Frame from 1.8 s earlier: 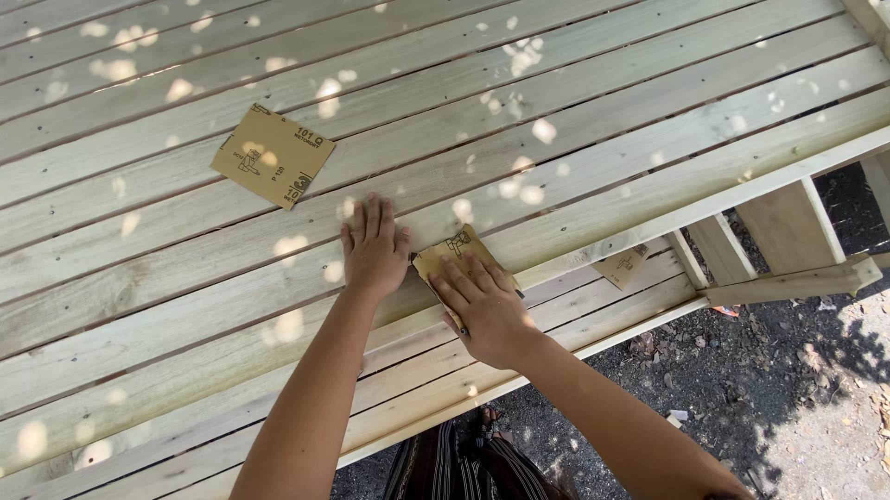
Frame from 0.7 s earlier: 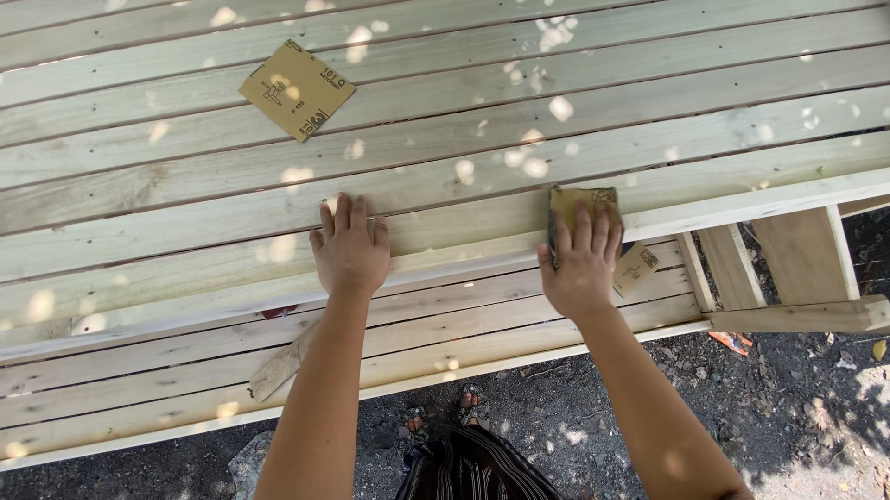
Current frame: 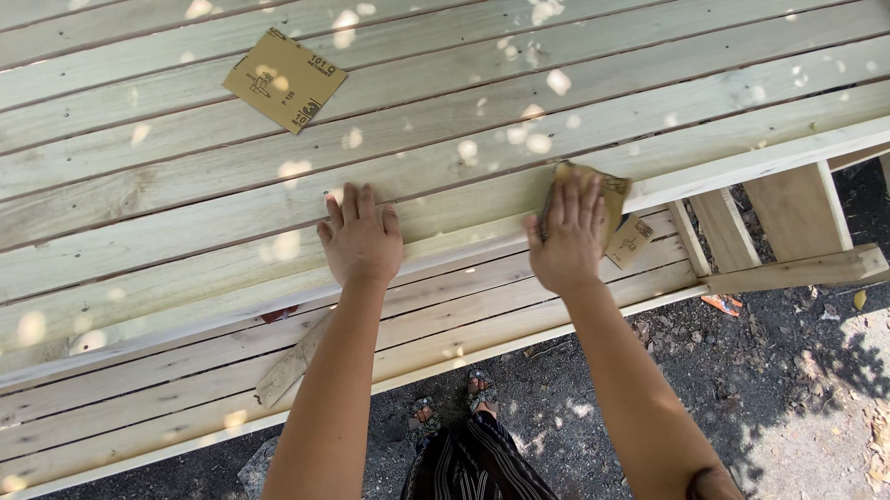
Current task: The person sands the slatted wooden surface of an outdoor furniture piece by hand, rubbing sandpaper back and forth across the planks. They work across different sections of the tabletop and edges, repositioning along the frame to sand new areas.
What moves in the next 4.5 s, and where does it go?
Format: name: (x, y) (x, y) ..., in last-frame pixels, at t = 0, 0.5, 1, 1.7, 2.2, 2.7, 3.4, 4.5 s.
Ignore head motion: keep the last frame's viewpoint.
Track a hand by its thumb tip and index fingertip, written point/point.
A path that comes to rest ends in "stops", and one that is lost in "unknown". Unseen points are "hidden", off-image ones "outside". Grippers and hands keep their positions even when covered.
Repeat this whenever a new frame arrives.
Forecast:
worn tan sandpaper with a folded dark corner: (587, 203) (600, 180) (542, 209) (554, 200) (582, 196) (611, 191) (604, 192) (556, 209)
left hand: (387, 210)/(363, 185) (389, 210)/(365, 187) (389, 209)/(365, 186) (386, 210)/(363, 187) (380, 209)/(350, 187) (412, 209)/(387, 188) (407, 206)/(386, 185) (570, 234)/(585, 181)
right hand: (526, 211)/(561, 172) (540, 175)/(571, 146) (491, 204)/(513, 166) (503, 209)/(510, 183) (518, 201)/(533, 159) (567, 217)/(579, 185) (555, 222)/(568, 187) (614, 152)/(598, 152)

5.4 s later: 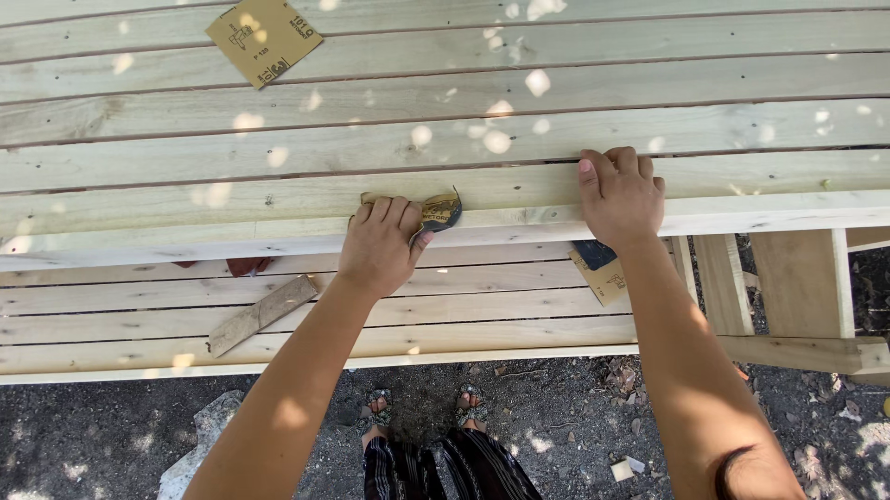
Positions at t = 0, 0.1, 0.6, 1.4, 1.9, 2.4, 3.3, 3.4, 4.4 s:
worn tan sandpaper with a folded dark corner: (414, 214) (444, 212) (412, 212) (324, 211) (256, 219) (300, 216) (255, 216) (206, 233) (243, 214)
left hand: (432, 235)/(416, 207) (464, 240)/(452, 203) (429, 231)/(412, 210) (340, 219)/(327, 217) (267, 228)/(255, 221) (316, 229)/(303, 211) (289, 216)/(270, 180) (253, 210)/(225, 178) (293, 204)/(288, 175)
right hand: (582, 162)/(585, 154) (578, 166)/(582, 158) (586, 160)/(589, 150) (519, 172)/(525, 154) (467, 166)/(480, 154) (469, 163)/(483, 152) (466, 164)/(482, 163) stops

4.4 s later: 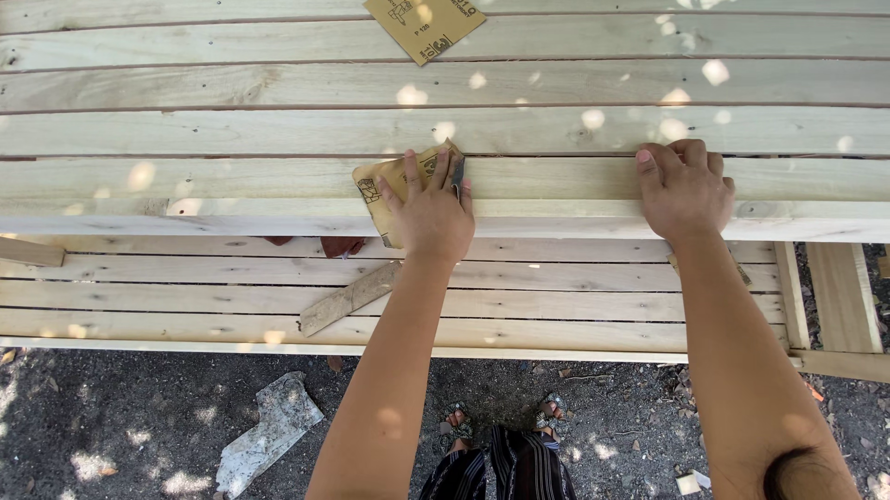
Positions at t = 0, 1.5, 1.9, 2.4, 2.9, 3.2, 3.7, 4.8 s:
worn tan sandpaper with a folded dark corner: (406, 190) (412, 190) (417, 198) (436, 206) (460, 220) (483, 230) (477, 212) (642, 198)
left hand: (462, 184)/(451, 154) (470, 184)/(454, 155) (472, 186)/(454, 158) (494, 193)/(479, 158) (519, 197)/(503, 161) (542, 201)/(522, 165) (534, 200)/(517, 176) (700, 189)/(671, 162)
right hand: (642, 155)/(647, 153) (637, 159)/(647, 152) (634, 161)/(646, 154) (631, 161)/(644, 152) (628, 164)/(641, 152) (627, 165)/(640, 151) (625, 172)/(633, 155) (730, 163)/(730, 140)

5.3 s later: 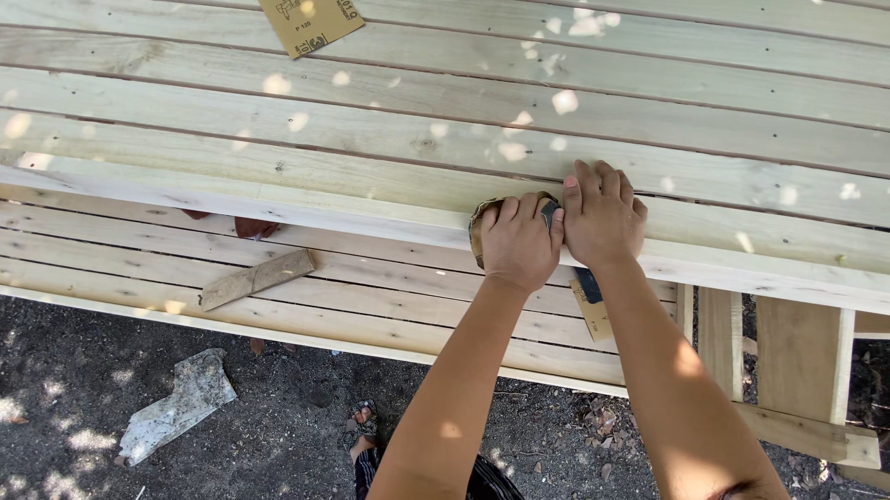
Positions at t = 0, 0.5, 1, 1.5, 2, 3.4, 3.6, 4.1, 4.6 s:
worn tan sandpaper with a folded dark corner: (510, 226) (523, 225) (536, 228) (420, 202) (401, 202) (397, 198) (545, 223) (273, 178) (372, 192)
left hand: (561, 221)/(545, 215) (572, 223)/(555, 214) (585, 223)/(566, 216) (466, 205)/(448, 193) (443, 209)/(425, 208) (427, 199)/(416, 205) (603, 237)/(576, 228) (291, 168)/(283, 174) (396, 205)/(397, 178)
right hand: (571, 183)/(577, 165) (606, 182)/(610, 157) (661, 197)/(678, 174) (658, 201)/(668, 181) (658, 202)/(670, 181) (666, 207)/(670, 186) (669, 207)/(670, 187) (674, 203)/(683, 187) (566, 189)/(578, 167)

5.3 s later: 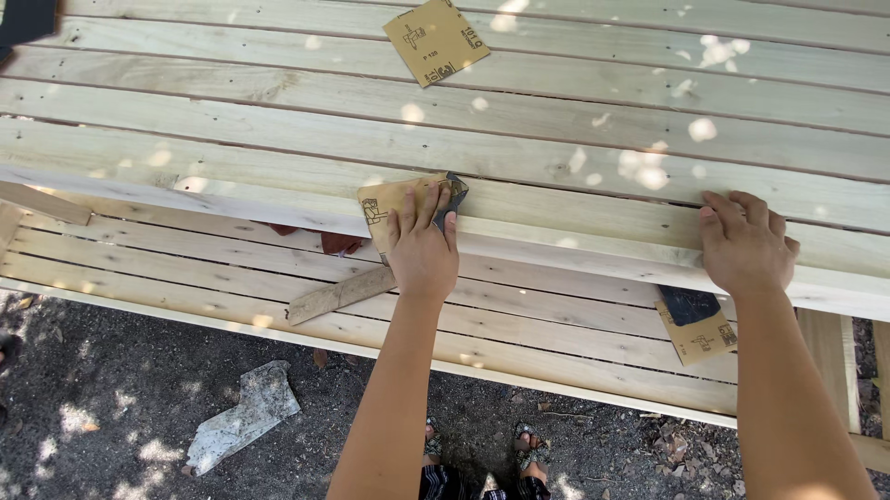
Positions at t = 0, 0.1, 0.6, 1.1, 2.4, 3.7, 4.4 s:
worn tan sandpaper with a folded dark corner: (409, 211) (385, 198) (378, 203) (406, 223) (587, 247) (671, 246) (655, 246)
left hand: (446, 194)/(441, 170) (425, 197)/(417, 177) (428, 204)/(418, 184) (449, 202)/(439, 177) (653, 240)/(641, 203) (744, 257)/(741, 222) (725, 258)/(725, 217)
right hand: (709, 214)/(710, 198) (706, 213)/(708, 197) (700, 213)/(710, 197) (695, 216)/(708, 198) (704, 212)/(706, 192) (773, 236)/(777, 207) (810, 232)/(824, 202)

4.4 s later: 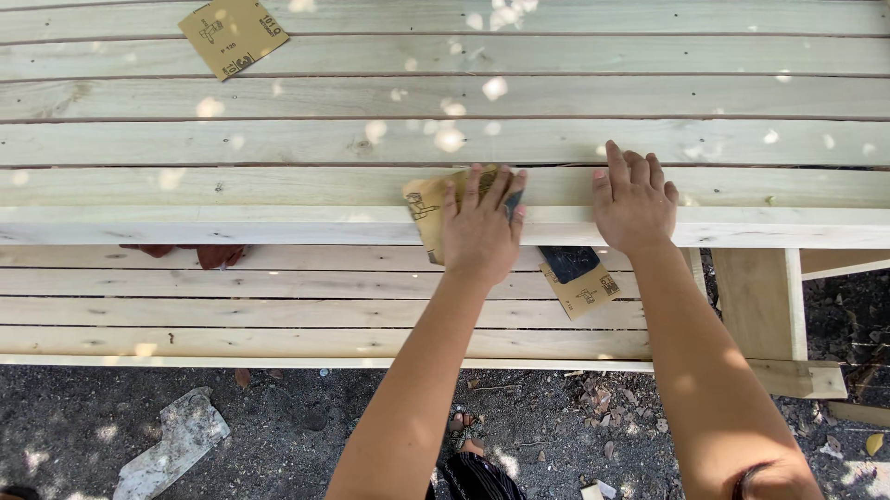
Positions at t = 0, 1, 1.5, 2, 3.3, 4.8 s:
worn tan sandpaper with a folded dark corner: (459, 208) (461, 199) (294, 211) (410, 206) (289, 204) (285, 177)
left hand: (518, 210)/(516, 171) (524, 189)/(510, 163) (351, 184)/(341, 164) (462, 201)/(457, 168) (334, 217)/(334, 177) (196, 200)/(152, 205)
right hand: (597, 174)/(612, 144) (602, 177)/(604, 156) (604, 179)/(607, 153) (611, 176)/(621, 151) (396, 169)/(419, 137) (289, 203)/(261, 193)

